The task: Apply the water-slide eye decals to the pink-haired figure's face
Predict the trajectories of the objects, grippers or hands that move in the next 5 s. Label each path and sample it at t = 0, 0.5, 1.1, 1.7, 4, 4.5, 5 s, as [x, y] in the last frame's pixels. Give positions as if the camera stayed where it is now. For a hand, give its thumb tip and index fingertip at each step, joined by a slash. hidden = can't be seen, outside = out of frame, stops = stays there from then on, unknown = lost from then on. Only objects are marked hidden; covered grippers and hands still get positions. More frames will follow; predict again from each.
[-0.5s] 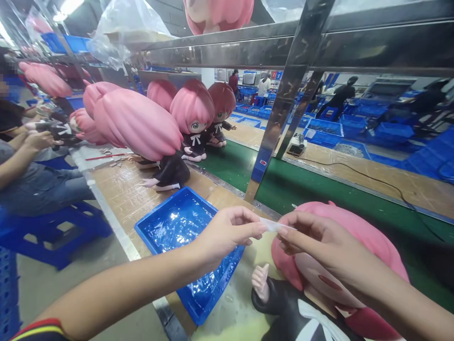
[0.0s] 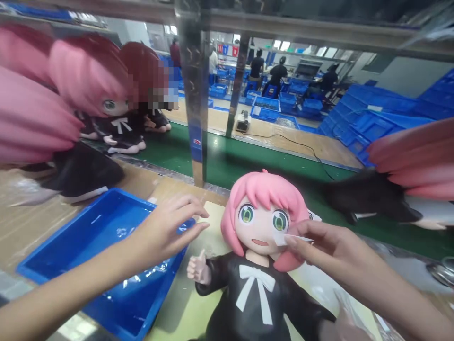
white decal backing sheet: [285, 239] [289, 239] [291, 236] [289, 242] [309, 248] [340, 267] [323, 269]
left hand: [209, 225]/[211, 223] [272, 247]/[279, 239] [271, 250]/[281, 241] [271, 249]/[280, 236] [306, 236]/[294, 254] [300, 250]/[299, 235] [289, 232]/[289, 234]
right hand: [279, 235]/[280, 245] [303, 247]/[290, 240] [305, 241]/[297, 236] [304, 242]/[302, 244] unknown

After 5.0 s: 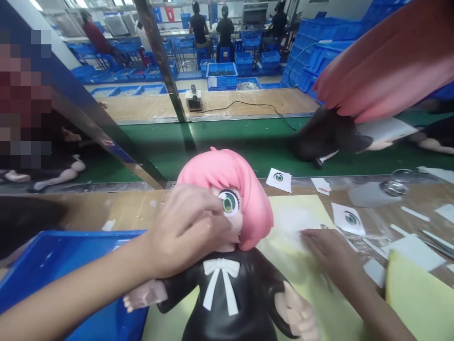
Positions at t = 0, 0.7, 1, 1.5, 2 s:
white decal backing sheet: [293, 225] [285, 230] [276, 234] [276, 234] hidden
left hand: [223, 224]/[223, 225] [226, 231]/[217, 237] [228, 224]/[218, 230] [241, 235]/[228, 241] [236, 231]/[222, 235]
right hand: [304, 235]/[301, 235] [256, 233]/[248, 237] [254, 228]/[248, 227] [255, 230]/[243, 236] [250, 230]/[240, 233]

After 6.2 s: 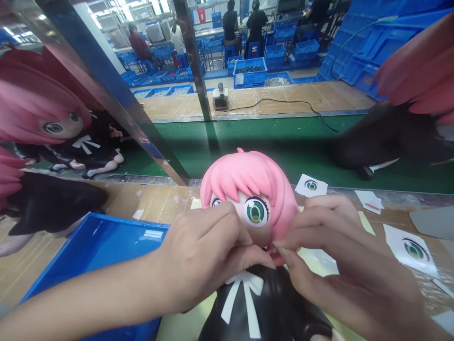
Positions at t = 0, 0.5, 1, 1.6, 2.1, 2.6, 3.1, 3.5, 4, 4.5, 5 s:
small clear decal film: [274, 254] [259, 237] [259, 238] [269, 242] [267, 239] hidden hidden hidden [271, 220] [271, 224] [272, 227]
left hand: [275, 261]/[242, 249] [245, 253]/[247, 252] [248, 248]/[250, 244] [268, 256]/[263, 254] [265, 253]/[256, 261] [262, 242]/[259, 247] [269, 236]/[268, 249] [257, 240]/[250, 266] [255, 222]/[264, 227] [265, 253]/[259, 282] [262, 229]/[262, 230]
right hand: [290, 240]/[287, 254] [274, 230]/[269, 236] [272, 228]/[272, 235] [280, 235]/[281, 232] [271, 237]/[272, 237] [276, 218]/[287, 244] [274, 215]/[287, 228] [270, 215]/[288, 222] [270, 217]/[277, 237] [274, 225]/[284, 239] [272, 220]/[276, 236]

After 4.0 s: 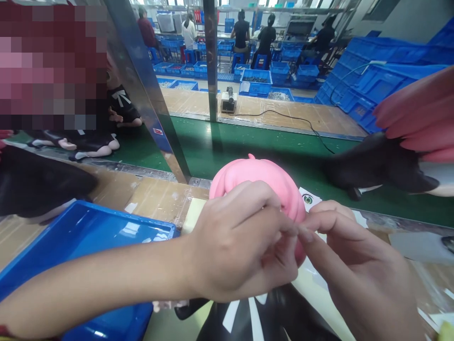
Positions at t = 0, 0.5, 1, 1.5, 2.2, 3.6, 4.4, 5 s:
small clear decal film: [298, 229] [298, 233] [297, 236] [305, 245] [306, 243] [294, 242] [292, 263] [296, 275]
left hand: [285, 229]/[294, 235] [286, 260]/[280, 290] [289, 237]/[288, 237] [312, 264]/[301, 251] [302, 262]/[301, 253] [287, 264]/[280, 256] [270, 281]/[284, 289] [275, 279]/[288, 289]
right hand: [296, 226]/[299, 246] [299, 234]/[304, 249] [298, 229]/[298, 245] [309, 239]/[309, 247] [309, 236]/[313, 242] [302, 238]/[305, 246] [302, 260]/[283, 248] [308, 273]/[301, 275]

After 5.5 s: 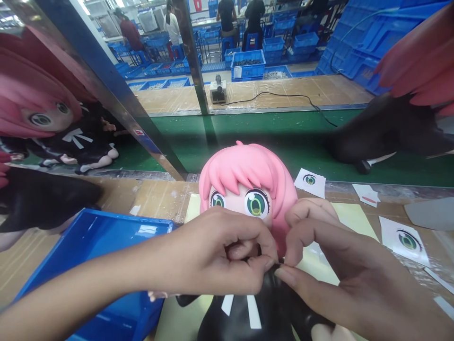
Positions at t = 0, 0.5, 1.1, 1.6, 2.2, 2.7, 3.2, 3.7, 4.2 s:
small clear decal film: [279, 263] [281, 263] [278, 260] [279, 259] [278, 258] [254, 232] [259, 225] [261, 226] [258, 227]
left hand: [251, 274]/[267, 276] [250, 275]/[265, 278] [251, 276]/[262, 278] [250, 275]/[262, 276] [253, 274]/[263, 277] [226, 232]/[233, 235] [250, 240]/[254, 234] [249, 240]/[248, 240] [249, 243]/[245, 246]
right hand: [278, 260]/[289, 268] [290, 260]/[305, 265] [277, 256]/[284, 260] [286, 247]/[293, 255] [281, 246]/[285, 256] [271, 231]/[271, 236] [267, 223]/[269, 224] [275, 224]/[279, 232] [271, 226]/[278, 241]

